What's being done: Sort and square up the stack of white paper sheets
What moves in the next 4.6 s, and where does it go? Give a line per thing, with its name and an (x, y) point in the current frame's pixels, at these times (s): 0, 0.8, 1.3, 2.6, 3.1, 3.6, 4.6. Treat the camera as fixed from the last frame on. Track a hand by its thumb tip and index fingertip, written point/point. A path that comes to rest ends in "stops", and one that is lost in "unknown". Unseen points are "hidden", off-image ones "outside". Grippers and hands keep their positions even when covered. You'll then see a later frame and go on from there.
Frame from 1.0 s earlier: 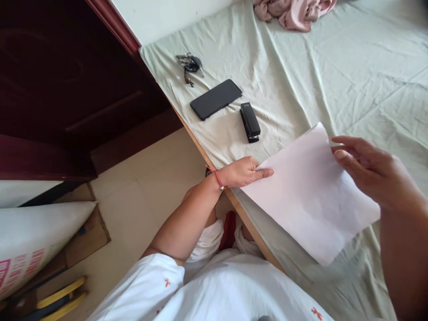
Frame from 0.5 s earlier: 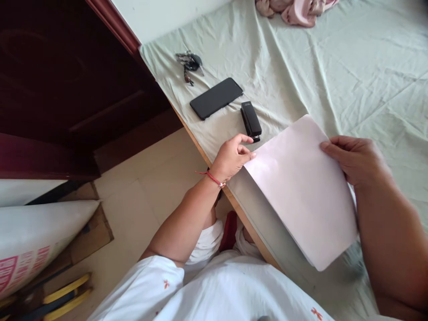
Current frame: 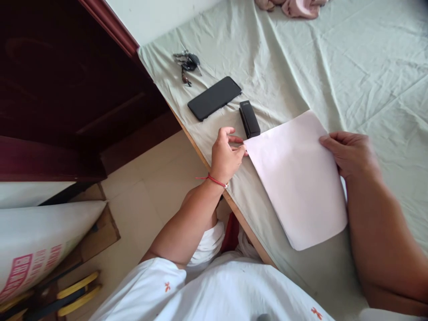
stack of white paper sheets: (301, 178) (302, 179) (301, 176) (307, 170) (302, 165) stops
left hand: (242, 146)/(236, 132) (241, 141)/(241, 124) (238, 134)/(254, 129) (246, 126)/(253, 145) (273, 157)/(251, 165) (265, 144)/(247, 157) (269, 148)/(259, 154)
right hand: (318, 140)/(320, 144) (321, 141)/(325, 143) (323, 140)/(327, 142) (337, 138)/(341, 139) (335, 145)/(337, 139) (334, 138)/(336, 134) (335, 136)/(332, 132)

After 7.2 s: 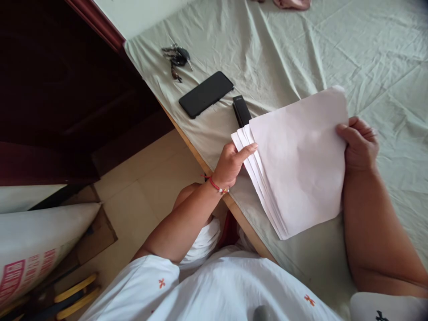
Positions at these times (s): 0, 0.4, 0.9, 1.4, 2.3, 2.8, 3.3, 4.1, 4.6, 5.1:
stack of white paper sheets: (296, 161) (293, 161) (293, 161) (293, 163) (293, 165) (294, 167) (295, 169) (295, 170) (292, 170) (290, 157)
left hand: (258, 143)/(257, 144) (257, 149)/(254, 148) (265, 147)/(261, 140) (266, 148)/(262, 140) (269, 148)/(264, 141) (269, 147)/(264, 142) (269, 147)/(264, 140) (268, 145)/(264, 140) (264, 143)/(260, 140) (247, 131)/(242, 126)
right hand: (334, 127)/(342, 133) (338, 126)/(340, 129) (335, 127)/(340, 129) (334, 130)/(339, 130) (328, 133)/(332, 137) (329, 134)/(333, 138) (327, 136)/(333, 139) (323, 139)/(330, 143) (321, 137)/(326, 142) (339, 118)/(328, 125)

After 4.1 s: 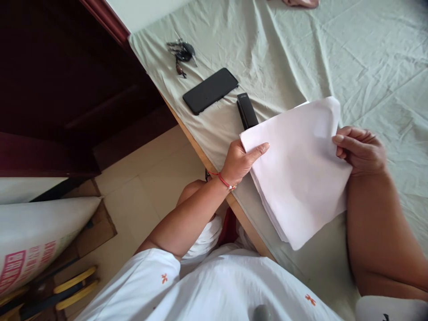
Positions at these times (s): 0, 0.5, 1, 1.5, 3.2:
stack of white paper sheets: (298, 169) (295, 170) (293, 156) (326, 145) (320, 135)
left hand: (272, 143)/(268, 139) (268, 141)/(263, 138) (251, 129)/(246, 124) (242, 119)/(243, 112) (247, 138)/(242, 128)
right hand: (328, 139)/(334, 144) (326, 137)/(330, 143) (345, 118)/(333, 125) (420, 160)/(360, 148) (324, 160)/(331, 144)

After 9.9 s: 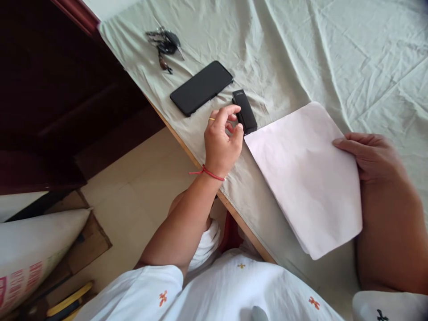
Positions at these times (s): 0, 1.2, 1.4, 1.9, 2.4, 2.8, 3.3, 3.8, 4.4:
stack of white paper sheets: (308, 176) (309, 173) (307, 173) (298, 196) (301, 194) (302, 192) (307, 185) (303, 188) (302, 188)
left hand: (243, 123)/(241, 112) (252, 127)/(254, 117) (253, 125)/(254, 116) (254, 129)/(246, 144) (255, 155)/(249, 156) (261, 162)/(246, 161) (256, 162)/(246, 155) (250, 136)/(244, 145) (255, 149)/(260, 148)
right hand: (326, 148)/(334, 147) (331, 145)/(339, 146) (330, 146)/(332, 147) (330, 175)/(329, 173) (333, 175)/(338, 170) (339, 171)/(340, 167) (340, 169)/(340, 162) (343, 171)/(341, 166) (341, 169)/(338, 163)

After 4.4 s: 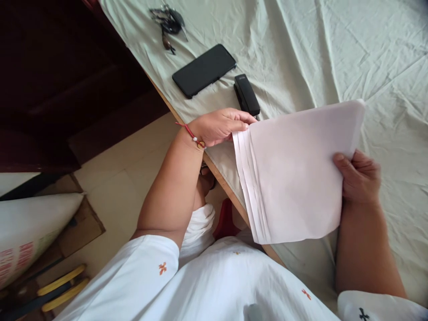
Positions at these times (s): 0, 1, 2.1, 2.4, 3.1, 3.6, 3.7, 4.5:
stack of white paper sheets: (296, 172) (294, 172) (294, 173) (294, 173) (297, 170) (297, 181) stops
left hand: (254, 131)/(259, 131) (243, 135)/(252, 132) (242, 132)/(256, 126) (244, 133)/(257, 125) (239, 132)/(257, 123) (248, 136)/(261, 129) stops
right hand: (334, 156)/(332, 152) (330, 159)/(330, 152) (329, 159)/(329, 153) (330, 160)/(329, 155) (336, 158)/(338, 156) (330, 162)/(331, 160) stops

